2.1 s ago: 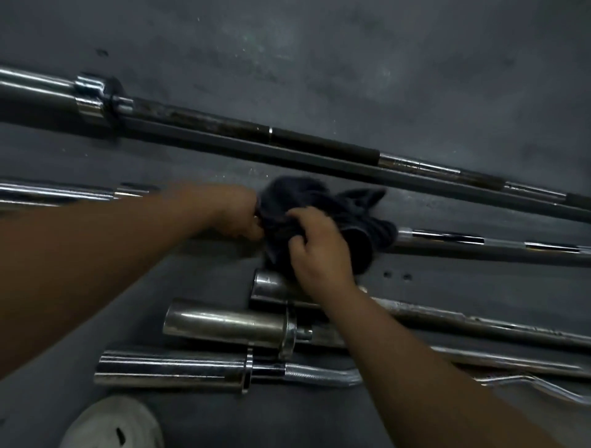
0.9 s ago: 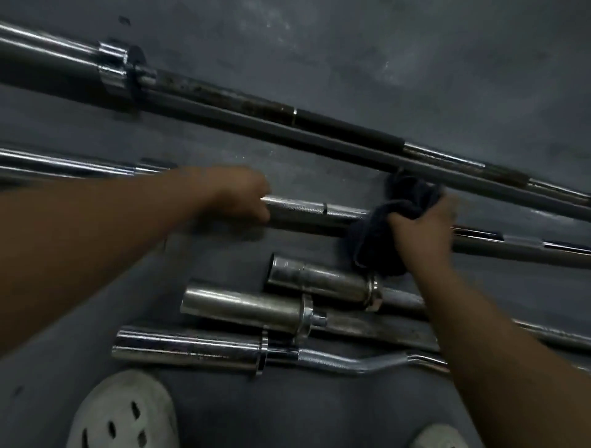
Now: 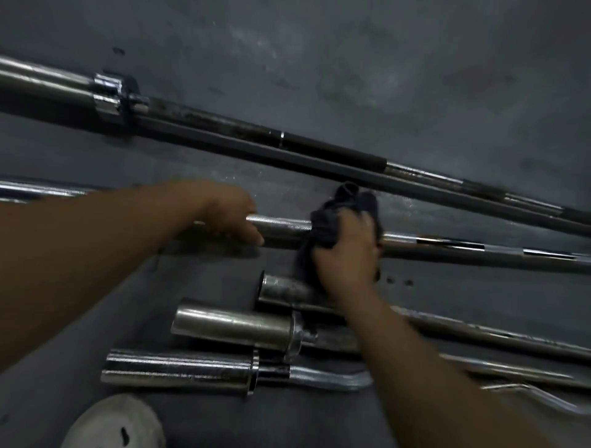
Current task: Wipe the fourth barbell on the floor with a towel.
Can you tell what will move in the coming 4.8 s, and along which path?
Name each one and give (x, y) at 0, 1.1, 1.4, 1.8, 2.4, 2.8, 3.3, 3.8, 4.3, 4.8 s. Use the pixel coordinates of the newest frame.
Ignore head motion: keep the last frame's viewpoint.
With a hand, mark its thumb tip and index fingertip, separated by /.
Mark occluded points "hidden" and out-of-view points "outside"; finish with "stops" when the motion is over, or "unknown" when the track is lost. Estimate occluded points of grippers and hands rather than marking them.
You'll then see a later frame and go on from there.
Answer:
dark blue towel: (340, 226) (337, 251) (291, 233) (307, 236) (345, 257) (371, 347) hidden (222, 323) (270, 258) (185, 218)
long chrome barbell: (295, 225) (295, 227) (307, 227) (313, 226) (391, 241) (391, 241) (391, 241) (391, 241) (245, 218) (270, 222)
left hand: (260, 244)/(242, 231) (259, 238)/(240, 221) (250, 232)/(237, 232) (244, 234)/(230, 231) (215, 248)/(227, 205) (153, 347)/(169, 237) unknown
right hand: (322, 241)/(330, 222) (343, 255)/(350, 219) (278, 258)/(278, 218) (295, 246)/(291, 211) (349, 252)/(360, 221) (377, 348)/(424, 284) unknown

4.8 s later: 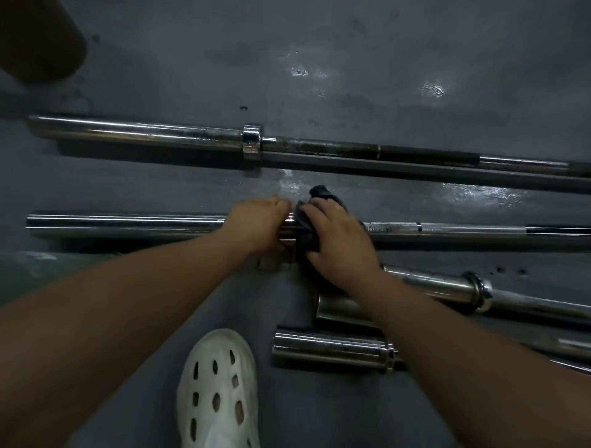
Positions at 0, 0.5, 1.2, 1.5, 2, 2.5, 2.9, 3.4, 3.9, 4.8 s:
dark blue towel: (316, 222) (364, 245) (360, 241) (357, 242) (347, 231) (352, 244) (361, 253) (351, 245) (323, 227) (341, 185)
long chrome barbell: (360, 227) (367, 223) (365, 223) (357, 224) (314, 219) (323, 226) (350, 237) (321, 236) (318, 247) (322, 198)
left hand: (285, 243)/(284, 211) (266, 256)/(279, 213) (270, 273)/(272, 205) (269, 256)/(273, 212) (264, 242)/(273, 210) (266, 273)/(270, 216) (270, 292)/(274, 231) (276, 250)/(287, 200) (268, 255)/(265, 210) (276, 198)/(264, 168)
right hand: (307, 250)/(305, 208) (370, 252)/(378, 210) (371, 252)/(380, 206) (362, 250)/(379, 207) (341, 222)/(349, 200) (359, 259)/(364, 220) (371, 265)/(382, 227) (359, 241)/(359, 213) (321, 239)/(323, 213) (305, 209)/(312, 179)

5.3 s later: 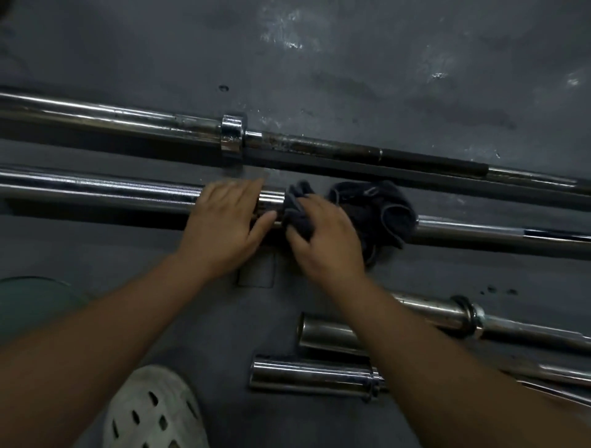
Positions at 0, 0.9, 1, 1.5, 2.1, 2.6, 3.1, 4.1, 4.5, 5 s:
dark blue towel: (356, 214) (288, 244) (298, 245) (260, 210) (304, 283) (396, 249) (370, 253) (361, 268) (403, 343) hidden
long chrome barbell: (314, 210) (307, 244) (305, 234) (294, 224) (297, 268) (317, 231) (316, 237) (306, 234) (513, 209) (513, 209)
left hand: (272, 213)/(256, 187) (262, 224)/(255, 224) (261, 202)/(257, 204) (234, 165)/(233, 157) (245, 250)/(245, 235) (278, 236)/(265, 216) (277, 259)/(268, 226) (274, 302)/(272, 237) (298, 337)/(308, 256) unknown
right hand: (288, 229)/(293, 203) (276, 256)/(287, 248) (287, 251)/(298, 229) (244, 248)/(250, 221) (306, 254)/(311, 251) (401, 235)/(413, 225) (384, 246)/(387, 234) (376, 267)/(381, 243) (419, 332)/(414, 310) unknown

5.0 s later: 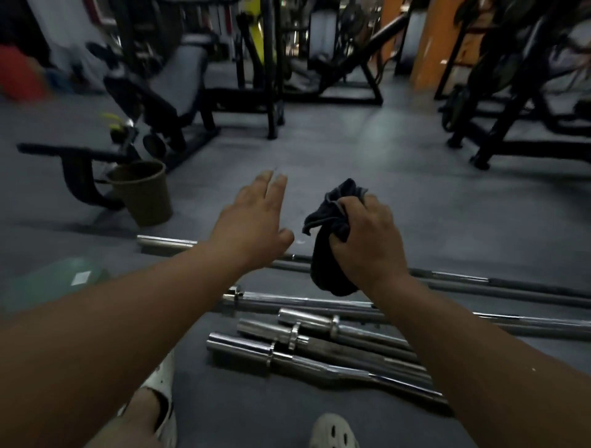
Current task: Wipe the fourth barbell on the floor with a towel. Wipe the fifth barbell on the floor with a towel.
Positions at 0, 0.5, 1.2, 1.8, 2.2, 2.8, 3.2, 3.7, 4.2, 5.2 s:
dark blue towel: (332, 236) outside outside outside outside outside outside outside outside outside
long chrome barbell: (411, 312) (411, 312) (411, 312) (411, 312) (411, 312) (411, 312) (411, 312) (411, 312) (518, 341) outside
long barbell with dark grips: (411, 272) (411, 272) (411, 272) (411, 272) (411, 272) (411, 272) (411, 272) (411, 272) (411, 272) (520, 307)
left hand: (289, 228)/(282, 170) outside outside outside outside outside outside outside outside/(568, 321) (589, 307)/(565, 301)
right hand: (333, 229)/(339, 206) outside outside outside outside outside outside outside outside outside

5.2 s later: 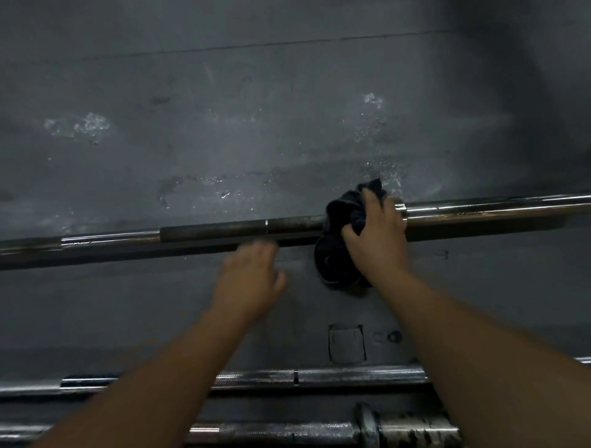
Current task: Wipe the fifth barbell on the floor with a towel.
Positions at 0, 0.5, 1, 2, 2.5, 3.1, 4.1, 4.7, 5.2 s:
dark blue towel: (346, 236) (346, 246) (335, 272) (316, 255) (343, 249) (276, 258) (323, 264) (291, 279) (326, 278)
long barbell with dark grips: (286, 224) (288, 252) (285, 281) (279, 247) (280, 244) (286, 259) (294, 277) (305, 271) (307, 270)
left hand: (284, 271)/(274, 250) (260, 285)/(262, 252) (265, 301)/(257, 278) (248, 265)/(242, 248) (257, 257)/(231, 247) (233, 288)/(238, 259) (242, 283)/(232, 274) (241, 287)/(227, 284) (239, 283)/(235, 271)
right hand: (346, 225)/(366, 189) (350, 239)/(363, 216) (301, 266)/(308, 256) (323, 249)/(329, 226) (341, 247)/(350, 229) (257, 275)/(266, 250) (279, 255)/(290, 262) (293, 269)/(302, 255) (328, 265)/(340, 256)

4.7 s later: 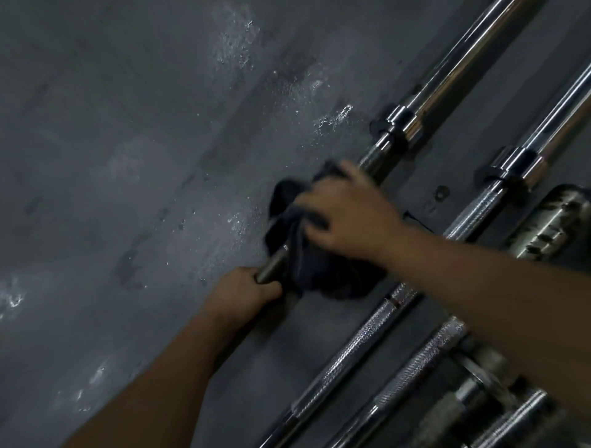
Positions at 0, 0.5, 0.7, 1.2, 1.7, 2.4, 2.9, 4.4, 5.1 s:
dark blue towel: (314, 236) (341, 204) (285, 247) (311, 237) (347, 190) (305, 232) (327, 208) (203, 314) (242, 320)
long barbell with dark grips: (319, 217) (319, 215) (333, 200) (315, 219) (299, 235) (303, 229) (260, 268) (201, 318) (213, 335)
left hand: (279, 285)/(265, 295) (274, 284)/(260, 278) (283, 287)/(274, 285) (270, 288)/(254, 281) (267, 285)/(253, 278) (269, 286)/(254, 276) (240, 311)/(222, 304) (203, 342)/(193, 347) (214, 357)/(191, 351)
right hand: (308, 225)/(302, 206) (333, 191)/(334, 174) (274, 279)/(266, 257) (308, 227)/(299, 209) (339, 186)/(340, 163) (312, 221)/(303, 200) (328, 194)/(325, 170) (185, 341)/(185, 315) (236, 304)/(242, 276)

